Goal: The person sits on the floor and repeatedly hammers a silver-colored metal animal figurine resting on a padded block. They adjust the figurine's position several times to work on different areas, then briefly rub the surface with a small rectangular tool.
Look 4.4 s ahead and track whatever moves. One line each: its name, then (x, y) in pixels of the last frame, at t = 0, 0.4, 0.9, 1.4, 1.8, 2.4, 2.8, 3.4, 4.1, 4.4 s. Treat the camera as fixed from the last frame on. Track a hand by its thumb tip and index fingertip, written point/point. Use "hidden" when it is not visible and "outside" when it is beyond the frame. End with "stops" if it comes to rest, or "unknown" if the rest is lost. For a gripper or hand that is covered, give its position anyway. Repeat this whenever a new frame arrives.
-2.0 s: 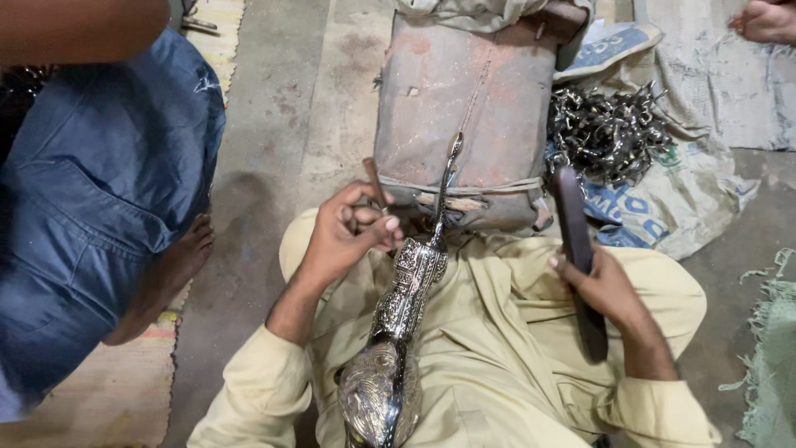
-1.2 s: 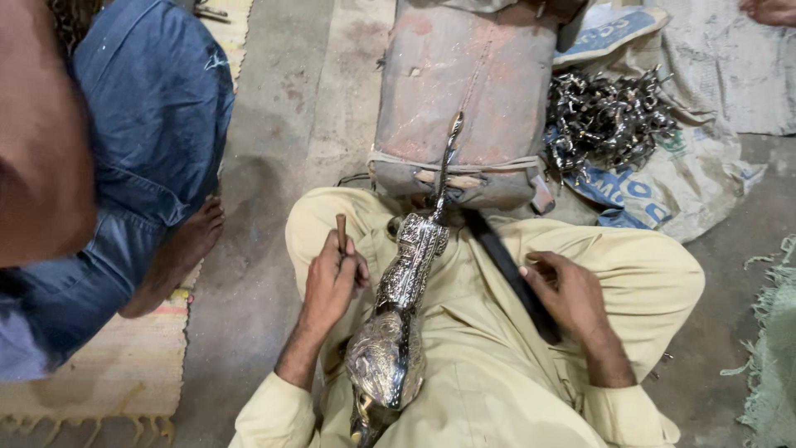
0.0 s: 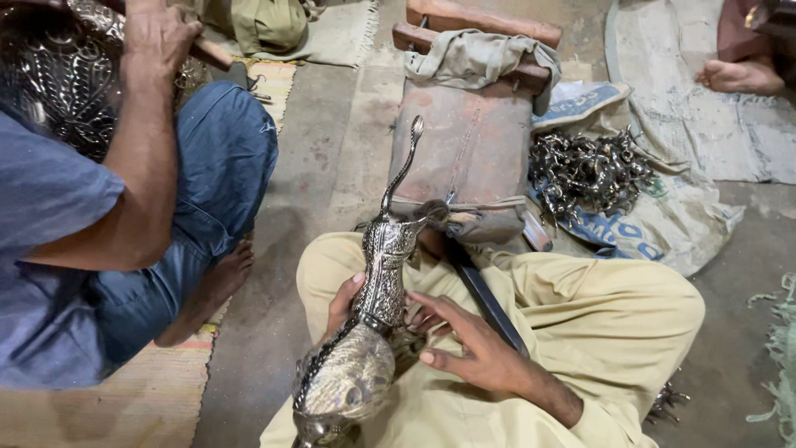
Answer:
silver metal lion figurine: (379, 299) (401, 258) (460, 219) (464, 180) (468, 172) (473, 183) stops
small metal chisel: hidden hidden hidden (362, 260) (364, 236) hidden hidden hidden hidden (360, 183)
dark wooden striking stick: (483, 294) (483, 294) (483, 294) (483, 294) (483, 294) (483, 294) (483, 294) (483, 294) (503, 281) (546, 258)
padded wooden work block: (465, 131) (465, 131) (465, 131) (465, 131) (465, 131) (452, 133) (468, 129) (464, 138) (457, 145) (464, 122)
left hand: (360, 271)/(395, 278) (371, 232)/(424, 234) (422, 195)/(443, 197) (383, 262)/(376, 275) (365, 238)/(380, 258) (373, 188)/(387, 196) (386, 183)/(402, 196) (390, 192)/(404, 203) (385, 187)/(398, 194) (365, 192)/(372, 198)
right hand: (420, 357)/(413, 291) (447, 288)/(440, 284) (514, 205)/(530, 238) (486, 147)/(527, 153) (491, 120)/(506, 121) (540, 232)/(536, 236) (523, 270)/(525, 269) (509, 281)/(524, 267) (494, 317)/(503, 292) (521, 299)/(523, 278)

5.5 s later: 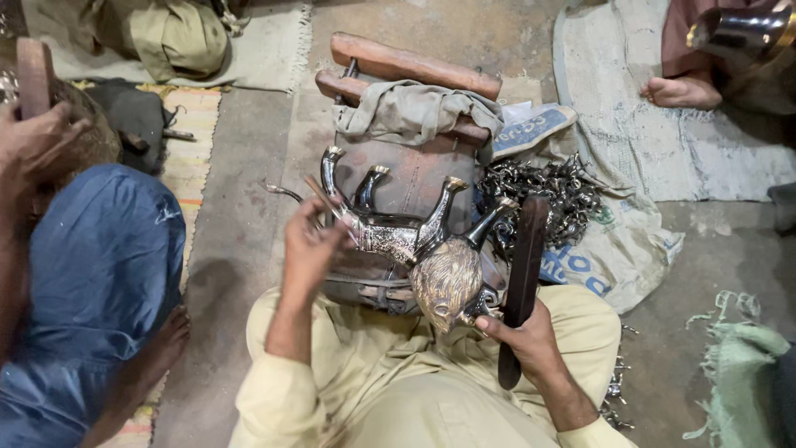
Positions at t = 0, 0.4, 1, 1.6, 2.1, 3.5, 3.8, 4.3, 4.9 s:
silver metal lion figurine: (404, 240) (396, 239) (379, 246) stops
small metal chisel: (323, 199) (307, 202) (267, 242) (349, 185) (354, 189) (347, 195) (326, 195) (455, 291) (543, 258)
dark wooden striking stick: (522, 289) (523, 256) (499, 226) (446, 189) (394, 133) (356, 122) (459, 156) (446, 323) (446, 323)
left hand: (350, 221)/(341, 202) (327, 220)/(322, 206) (290, 264)/(281, 246) (373, 204)/(362, 189) (374, 205)/(363, 194) (371, 207)/(361, 196) (354, 215)/(348, 200) (431, 328)/(448, 286) (390, 268)/(361, 216)
right hand: (480, 320)/(497, 305) (487, 298)/(506, 279) (491, 258)/(503, 243) (462, 216)/(459, 193) (409, 145)/(390, 123) (399, 135)/(378, 108) (479, 189)/(489, 166) (515, 309)/(493, 309) (522, 269)/(523, 266)

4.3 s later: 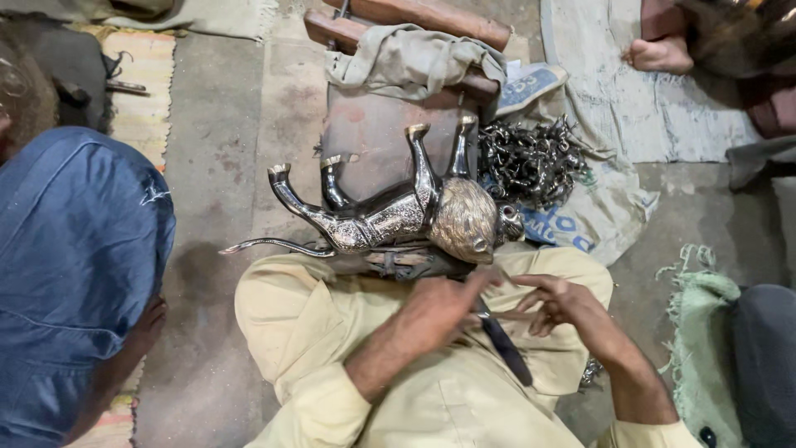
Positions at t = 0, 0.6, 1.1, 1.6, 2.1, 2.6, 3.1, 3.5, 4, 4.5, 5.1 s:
silver metal lion figurine: (404, 217) (404, 217) (421, 220) (429, 224) (385, 233) (387, 263) (279, 304) (304, 320) (312, 314) (313, 317) (285, 292)
small metal chisel: (495, 274) (579, 243) (556, 234) (557, 267) (494, 322) (471, 322) (531, 237) (522, 230) (511, 221) hidden hidden
rectangular sharpening stone: hidden hidden hidden hidden (508, 238) (508, 238) (508, 238) (508, 238) (505, 219) (476, 198) (445, 195)
left hand: (468, 310)/(488, 269) (440, 250)/(414, 192) (414, 261)/(395, 211) (418, 252)/(425, 191) (379, 255)/(403, 199) (426, 208)/(413, 203) (363, 329)/(350, 314) (369, 334)/(357, 322) (391, 324)/(370, 314) (390, 325)/(373, 315) (439, 215)/(408, 159)
right hand: (550, 294)/(521, 292) (558, 254)/(555, 250) (527, 241)/(533, 225) (519, 266)/(524, 252) (473, 322)/(478, 315) (478, 318)/(470, 322) (525, 234)/(523, 233) (496, 245)/(513, 232) (493, 238)/(512, 238) (468, 229)/(490, 204) (436, 218)/(464, 197)

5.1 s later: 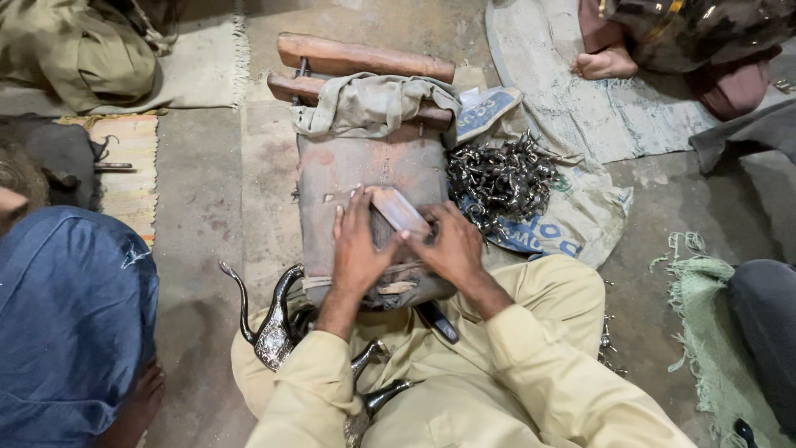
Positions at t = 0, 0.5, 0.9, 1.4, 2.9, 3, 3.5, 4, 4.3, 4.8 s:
small metal chisel: hidden (434, 240) (434, 237) (441, 218) hidden hidden hidden hidden hidden hidden
left hand: (406, 233)/(365, 189) (421, 251)/(370, 185) stops
right hand: (405, 237)/(427, 212) (447, 242)/(440, 232) (444, 240)/(436, 229) (450, 230)/(445, 215) (444, 225)/(430, 212) (441, 232)/(430, 223) (446, 224)/(433, 216) (438, 227)/(431, 221) stops

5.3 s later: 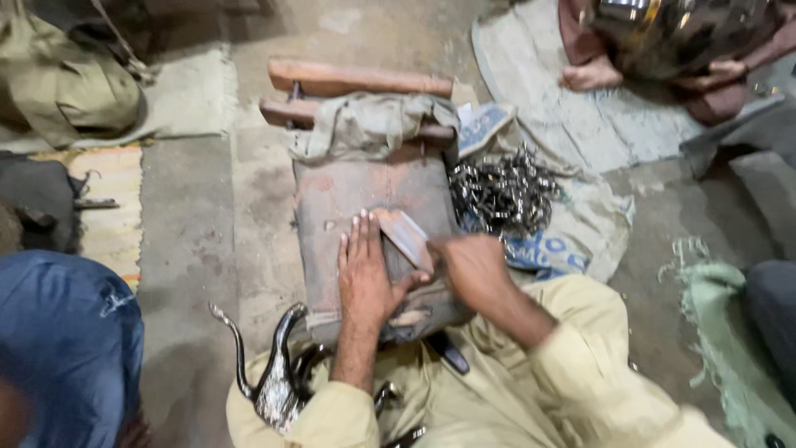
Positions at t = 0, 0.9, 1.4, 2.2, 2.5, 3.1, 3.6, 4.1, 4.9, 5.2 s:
left hand: (430, 280)/(368, 216) (426, 285)/(365, 223) (424, 272)/(363, 209) (425, 279)/(370, 214) (422, 272)/(368, 209) (423, 273)/(370, 208) (425, 278)/(373, 213) (426, 267)/(372, 203) stops
right hand: (440, 260)/(437, 254) (441, 266)/(433, 256) (448, 251)/(431, 241) (444, 263)/(431, 254) (444, 254)/(430, 245) (448, 253)/(433, 246) (435, 253)/(433, 249) (450, 252)/(435, 238) (442, 254)/(437, 244) (445, 256)/(441, 246)

